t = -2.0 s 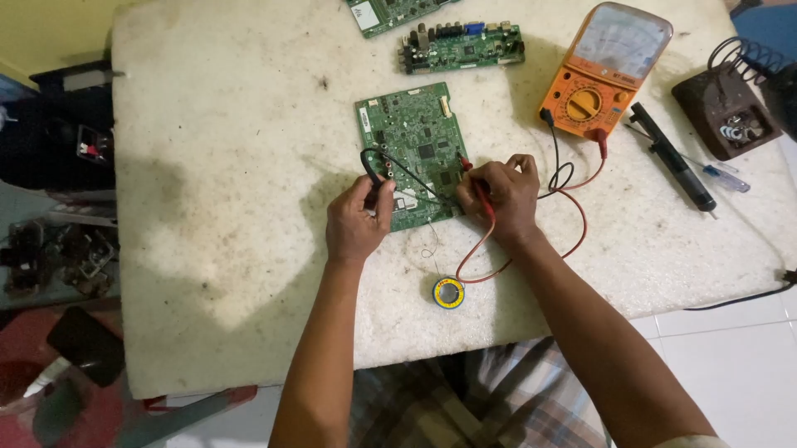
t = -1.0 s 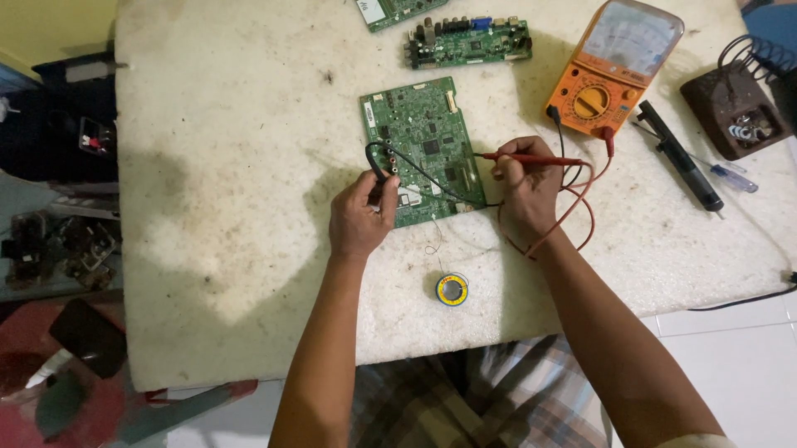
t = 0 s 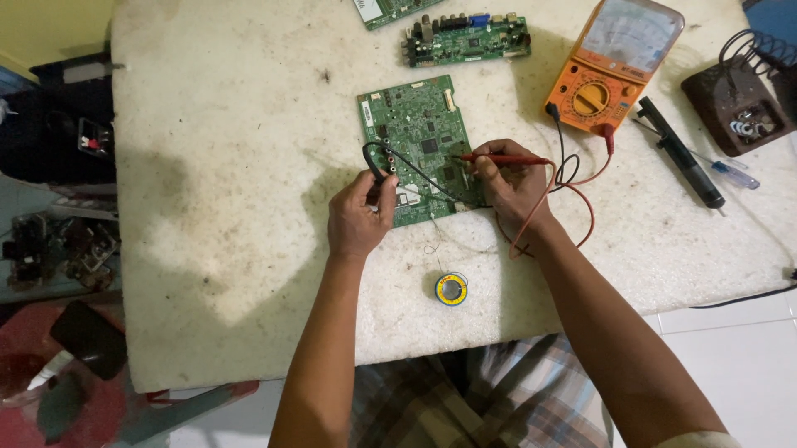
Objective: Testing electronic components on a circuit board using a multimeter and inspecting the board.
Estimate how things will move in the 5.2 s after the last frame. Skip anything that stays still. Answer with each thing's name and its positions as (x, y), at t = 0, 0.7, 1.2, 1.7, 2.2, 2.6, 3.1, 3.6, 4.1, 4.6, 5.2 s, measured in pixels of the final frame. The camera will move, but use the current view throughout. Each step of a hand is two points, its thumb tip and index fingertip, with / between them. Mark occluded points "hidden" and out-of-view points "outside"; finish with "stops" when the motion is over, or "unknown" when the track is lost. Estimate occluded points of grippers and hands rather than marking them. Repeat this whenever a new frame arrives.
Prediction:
red multimeter probe: (504, 159) (505, 160) (505, 160) (504, 161) (503, 162) (497, 165) (484, 180) (485, 180) (486, 180) (486, 178) (543, 152)
right hand: (475, 158)/(471, 156) (478, 158)/(474, 156) (474, 161)/(471, 158) (476, 161)/(472, 160) (473, 160)/(470, 160) (469, 166)/(465, 163) (455, 179)/(458, 168) (459, 173)/(459, 167) (461, 177)/(462, 168) (461, 176)/(462, 168) (522, 140)/(520, 139)

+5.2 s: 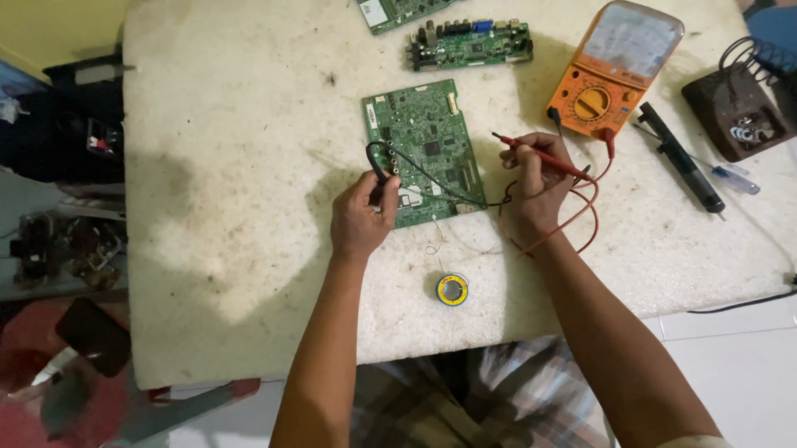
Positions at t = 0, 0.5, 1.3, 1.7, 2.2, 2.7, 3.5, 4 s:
red multimeter probe: (543, 157) (541, 153) (540, 155) (538, 154) (537, 154) (528, 158) (485, 184) (487, 180)
right hand: (523, 145)/(521, 144) (522, 143)/(520, 141) (519, 144)/(519, 141) (517, 145)/(517, 141) (515, 146)/(516, 143) (505, 151)/(505, 147) (457, 187)/(454, 182) (463, 189)/(457, 185)

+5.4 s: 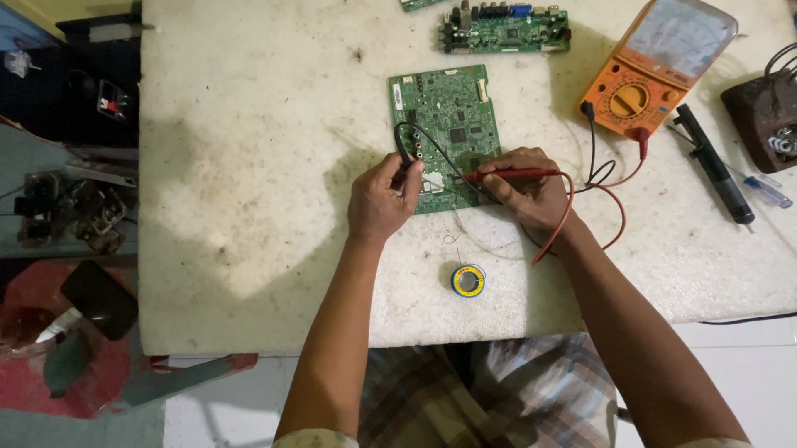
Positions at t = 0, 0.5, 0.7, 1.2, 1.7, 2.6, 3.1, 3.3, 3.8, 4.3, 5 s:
red multimeter probe: (512, 174) (513, 173) (541, 154) (573, 140) (569, 140) (564, 149) (563, 148) (562, 147) (561, 147) (559, 144) (521, 156)
left hand: (420, 165)/(415, 171) (419, 166)/(414, 169) (419, 164)/(416, 169) (420, 165)/(416, 169) (420, 165)/(416, 169) (422, 166)/(416, 169) (422, 164)/(417, 167) (422, 164)/(417, 168) (422, 164)/(418, 166) (420, 164)/(416, 168) (414, 152)/(402, 134)
right hand: (483, 175)/(480, 169) (482, 178)/(480, 169) (509, 151)/(510, 148) (556, 128)/(557, 120) (550, 130)/(551, 122) (545, 141)/(538, 141) (541, 139)/(535, 140) (541, 140)/(535, 140) (542, 139)/(534, 140) (538, 132)/(534, 130) (481, 172)/(501, 142)

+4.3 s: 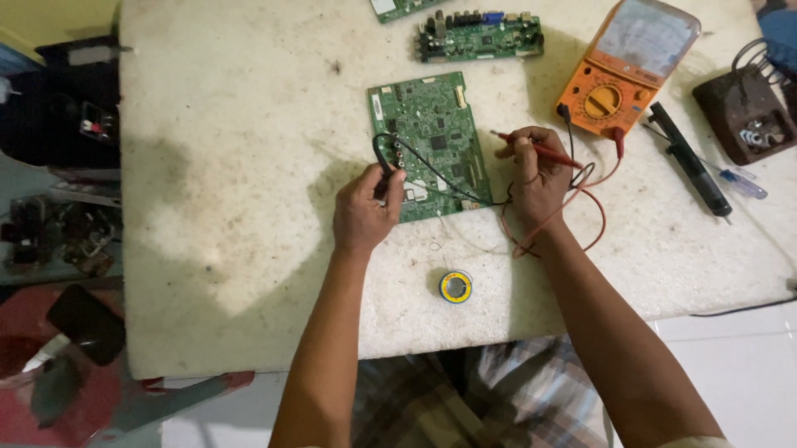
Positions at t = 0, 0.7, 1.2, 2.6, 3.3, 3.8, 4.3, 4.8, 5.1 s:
large green circuit board: (427, 147) (431, 148) (443, 124) (462, 43) (471, 72) (492, 66) (483, 64) (479, 62) (478, 73)
red multimeter probe: (537, 148) (501, 161) hidden (536, 80) hidden hidden hidden hidden hidden
black multimeter probe: (385, 165) (392, 155) (390, 167) (403, 113) stops
left hand: (402, 174)/(399, 177) (396, 161)/(383, 145) (386, 167)/(381, 146) (398, 52)/(402, 45) (397, 95)/(403, 32) (403, 59)/(401, 25) (400, 69)/(386, 29) (406, 59)/(387, 16) (390, 66)/(382, 32)
right hand: (516, 137)/(512, 135) (463, 179)/(481, 148) (475, 170)/(478, 149) (506, 70)/(506, 60) (540, 46)/(508, 26) (538, 90)/(548, 20) (520, 84)/(531, 29) (529, 78)/(536, 34) (537, 75)/(537, 38)

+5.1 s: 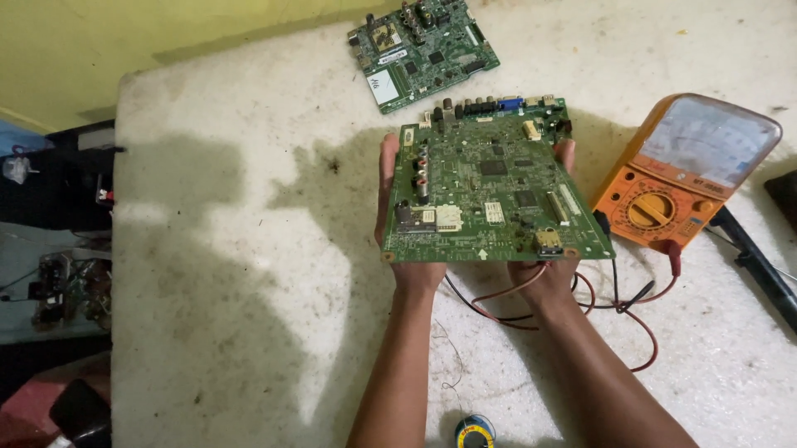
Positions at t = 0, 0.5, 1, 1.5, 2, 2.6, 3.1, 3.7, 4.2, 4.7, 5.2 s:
large green circuit board: (488, 194) (499, 194) (496, 196) (497, 194) (494, 193) (500, 195) (500, 193) (456, 220) (431, 218) (440, 212) (431, 210)
red multimeter probe: hidden (585, 161) (585, 159) (579, 152) (576, 149) (572, 138) (572, 138) (579, 262) (571, 224) stops
left hand: (387, 186)/(377, 144) (412, 196)/(393, 153) (412, 197)/(395, 155) (412, 199)/(401, 161) (409, 194)/(396, 159) (394, 210)/(398, 155) (399, 211)/(397, 156) (375, 201)/(388, 159) (382, 190)/(398, 149) (385, 192)/(407, 153) (388, 190)/(413, 158)
right hand: (559, 208)/(558, 159) (573, 202)/(574, 158) (573, 203)/(574, 162) (553, 200)/(571, 154) (544, 193)/(572, 155) (548, 196)/(571, 153) (558, 202)/(574, 160) (555, 227)/(606, 200) (538, 231)/(559, 192) (539, 222)/(563, 183) (530, 223)/(556, 187)

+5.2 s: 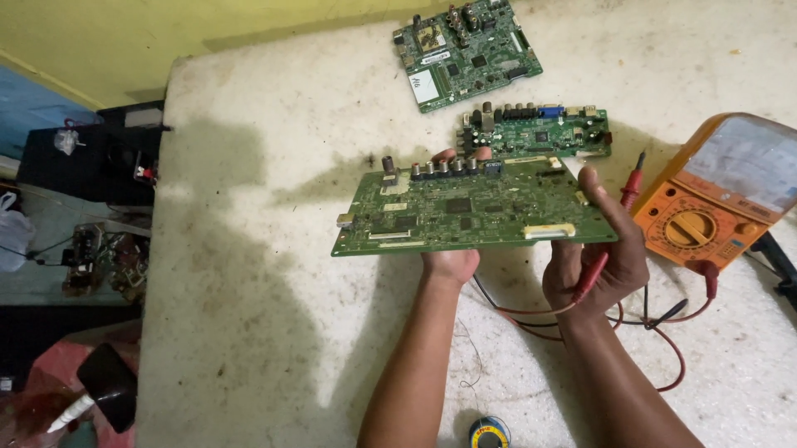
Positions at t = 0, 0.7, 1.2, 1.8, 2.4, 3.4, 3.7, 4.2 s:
large green circuit board: (468, 208) (470, 204) (479, 199) (478, 203) (492, 129) (508, 172) (512, 177) (507, 178)
red multimeter probe: (613, 229) (611, 222) (618, 215) (620, 220) (628, 232) (618, 194) (623, 207) (616, 208)
left hand: (425, 185)/(453, 155) (412, 184)/(450, 152) (427, 182)/(456, 153) (430, 190)/(452, 170) (450, 181)/(451, 174) (432, 166)/(432, 170) (422, 158)/(409, 126) (418, 164)/(410, 141)
right hand: (569, 228)/(599, 194) (564, 216)/(595, 183) (583, 202)/(605, 182) (578, 209)/(607, 182) (617, 193)/(617, 190) (609, 200)/(628, 160) (597, 212)/(615, 178) (582, 208)/(595, 178)

